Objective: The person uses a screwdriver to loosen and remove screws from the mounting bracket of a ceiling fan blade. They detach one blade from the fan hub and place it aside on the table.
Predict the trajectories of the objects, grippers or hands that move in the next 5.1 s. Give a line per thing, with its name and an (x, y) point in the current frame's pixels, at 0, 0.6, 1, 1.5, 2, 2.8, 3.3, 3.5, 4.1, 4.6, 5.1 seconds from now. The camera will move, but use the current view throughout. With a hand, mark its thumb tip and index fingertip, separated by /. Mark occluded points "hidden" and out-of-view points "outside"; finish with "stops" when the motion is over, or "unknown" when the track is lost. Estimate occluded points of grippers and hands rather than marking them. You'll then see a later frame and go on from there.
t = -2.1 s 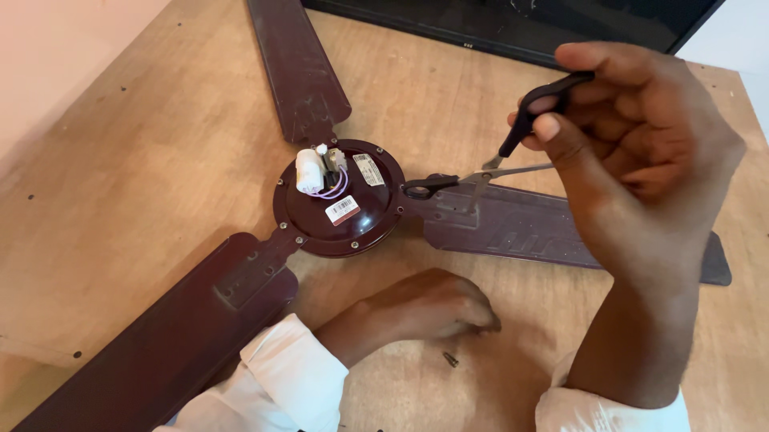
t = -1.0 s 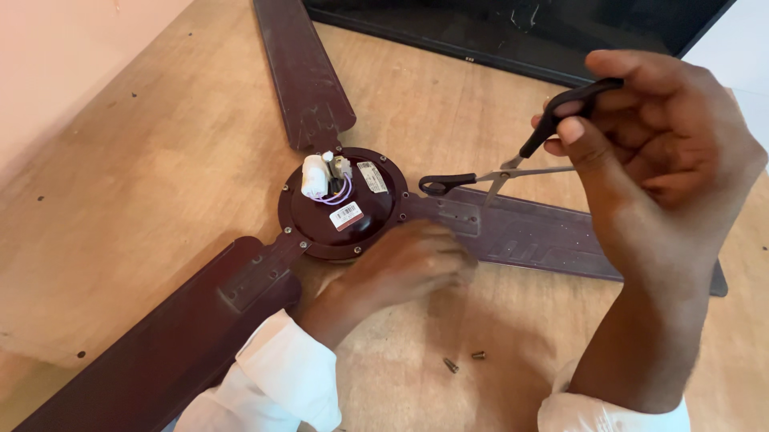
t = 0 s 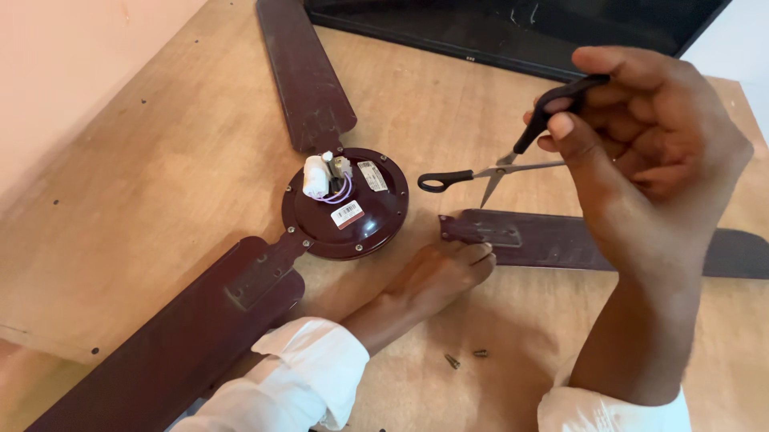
black-handled scissors: (501, 167) (548, 177) (543, 169) (518, 183) (479, 205) (504, 255) (512, 251) (508, 253) (514, 260) (503, 271) (520, 255)
maroon fan blade: (591, 244) (720, 260) (716, 266) outside stops
maroon ceiling fan motor with blades: (345, 204) (345, 204) (345, 204) (345, 204) (359, 209) (350, 218) (332, 307) (330, 350) (318, 372) (334, 355) (366, 265)
left hand: (472, 271)/(484, 260) (538, 263)/(544, 262) (531, 262)/(550, 262) (437, 307)/(432, 276) (367, 253)/(309, 197) (358, 195)/(329, 177) (335, 295)/(307, 258) (333, 342)/(312, 298) (335, 360)/(297, 301) (351, 337)/(324, 292) (385, 246)/(372, 208)
right hand: (562, 105)/(593, 56) (598, 117)/(640, 59) (599, 110)/(642, 52) (562, 125)/(601, 69) (510, 152)/(509, 112) (541, 226)/(532, 210) (545, 225)/(537, 208) (548, 226)/(536, 207) (566, 227)/(543, 206) (546, 235)/(539, 208) (564, 228)/(573, 197)

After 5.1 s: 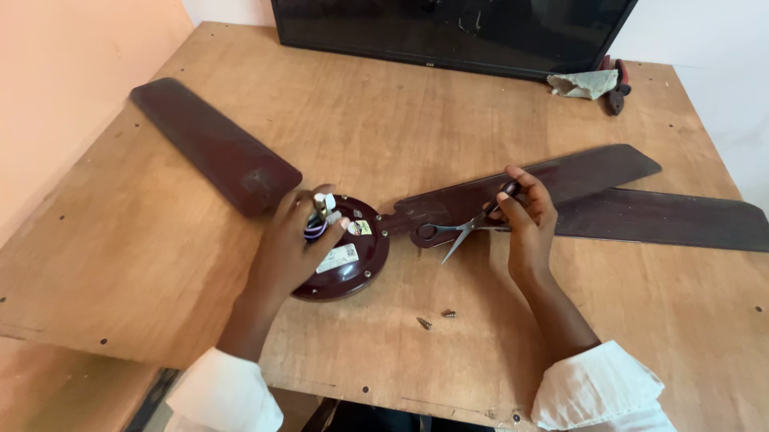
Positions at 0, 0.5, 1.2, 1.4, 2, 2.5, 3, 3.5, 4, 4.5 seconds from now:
black-handled scissors: (470, 224) (468, 220) (460, 225) (462, 225) (460, 210) (425, 213) (432, 214) (425, 177) (399, 160) (394, 156)
maroon ceiling fan motor with blades: (334, 246) (339, 211) (339, 205) (341, 205) (330, 201) stops
left hand: (342, 221)/(330, 189) (354, 190)/(345, 156) (352, 183)/(346, 156) (353, 185)/(345, 170) (393, 188)/(384, 175) (404, 217)/(402, 195) (396, 216)/(398, 189) (367, 219)/(390, 180) (368, 215)/(388, 173) (380, 192)/(394, 168)
right hand: (503, 196)/(509, 169) (495, 196)/(511, 167) (482, 200)/(495, 170) (484, 201)/(499, 171) (491, 195)/(524, 171) (455, 205)/(477, 183) (450, 207)/(454, 198) (442, 167)/(451, 161) (408, 152)/(422, 127) (409, 154)/(410, 120)

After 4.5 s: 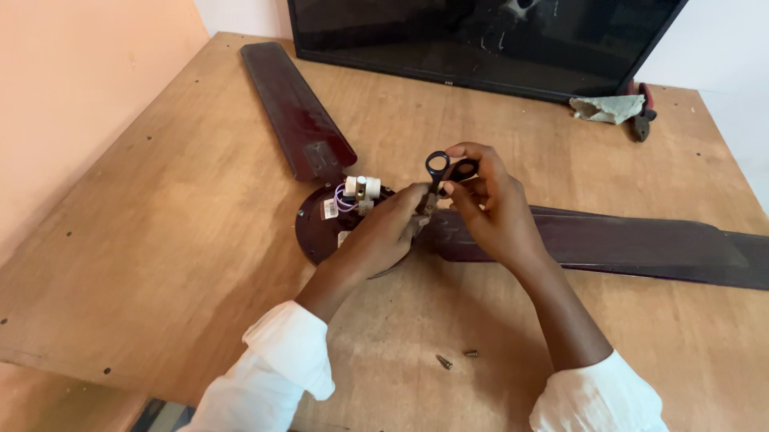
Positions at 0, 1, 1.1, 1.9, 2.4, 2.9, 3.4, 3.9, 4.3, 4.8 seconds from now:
black-handled scissors: (435, 188) (429, 191) (429, 190) (434, 194) (431, 194) (431, 193) (437, 201) (445, 206) (440, 196) (436, 194)
left hand: (414, 224)/(431, 198) (414, 218)/(427, 200) (414, 217)/(426, 200) (408, 225)/(427, 209) (408, 222)/(426, 203) (415, 220)/(425, 204) (411, 229)/(429, 217) stops
right hand: (451, 187)/(455, 151) (443, 181)/(436, 154) (443, 180)/(437, 152) (465, 165)/(446, 156) (461, 167)/(441, 153) (464, 168)/(442, 152) (468, 169)/(453, 165) (473, 181)/(454, 183) (460, 160)/(453, 146) (446, 168)/(450, 141)

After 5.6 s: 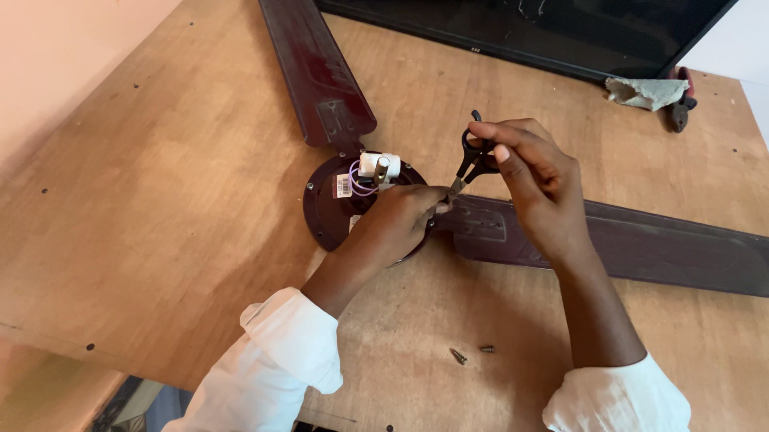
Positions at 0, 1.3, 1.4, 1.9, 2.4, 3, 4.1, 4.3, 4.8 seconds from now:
left hand: (435, 209)/(450, 198) (451, 209)/(450, 201) (451, 208)/(449, 201) (447, 213)/(445, 207) (439, 211)/(451, 197) (444, 214)/(446, 207) (443, 219)/(453, 206) (431, 218)/(450, 206) (434, 216)/(445, 211)
right hand: (496, 148)/(476, 127) (468, 161)/(472, 143) (467, 161)/(472, 141) (471, 154)/(480, 140) (474, 154)/(481, 121) (465, 170)/(460, 143) (479, 166)/(474, 122) (479, 166)/(475, 119) (467, 164)/(474, 116)

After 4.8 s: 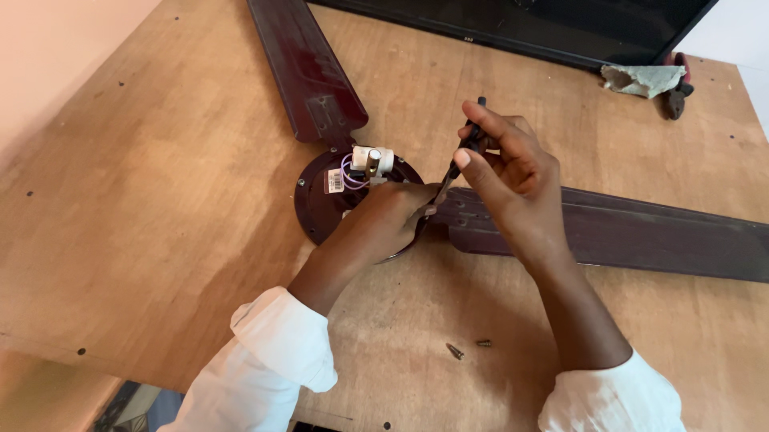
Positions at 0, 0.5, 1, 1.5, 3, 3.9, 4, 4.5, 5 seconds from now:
left hand: (427, 210)/(439, 204) (419, 209)/(441, 196) (437, 204)/(442, 191) (426, 206)/(449, 189) (415, 216)/(453, 190) (413, 211)/(447, 176) (414, 207)/(450, 172) (419, 210)/(446, 189) (416, 209)/(447, 184)
right hand: (459, 156)/(466, 106) (472, 153)/(471, 99) (466, 160)/(451, 131) (475, 156)/(459, 138) (487, 142)/(485, 147) (462, 147)/(483, 114) (462, 147)/(483, 117) (450, 163)/(468, 130) (450, 163)/(467, 131)

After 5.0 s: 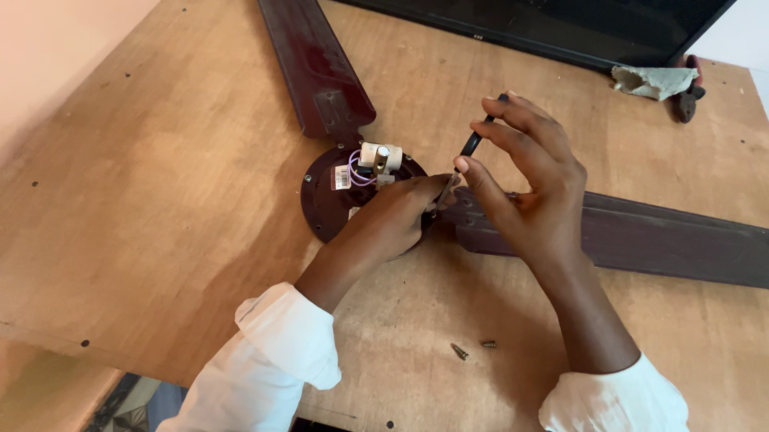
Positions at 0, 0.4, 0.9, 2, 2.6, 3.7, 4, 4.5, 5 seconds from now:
black-handled scissors: (464, 157) (465, 157) (468, 161) (468, 170) (464, 172) (462, 163) (455, 168) (466, 174) (455, 178)
right hand: (461, 162)/(480, 130) (461, 161)/(477, 130) (469, 153)/(478, 125) (504, 140)/(495, 122) (484, 160)/(481, 116) (493, 159)/(466, 132) (483, 145)/(471, 133) (502, 154)/(480, 116) (484, 162)/(477, 136)

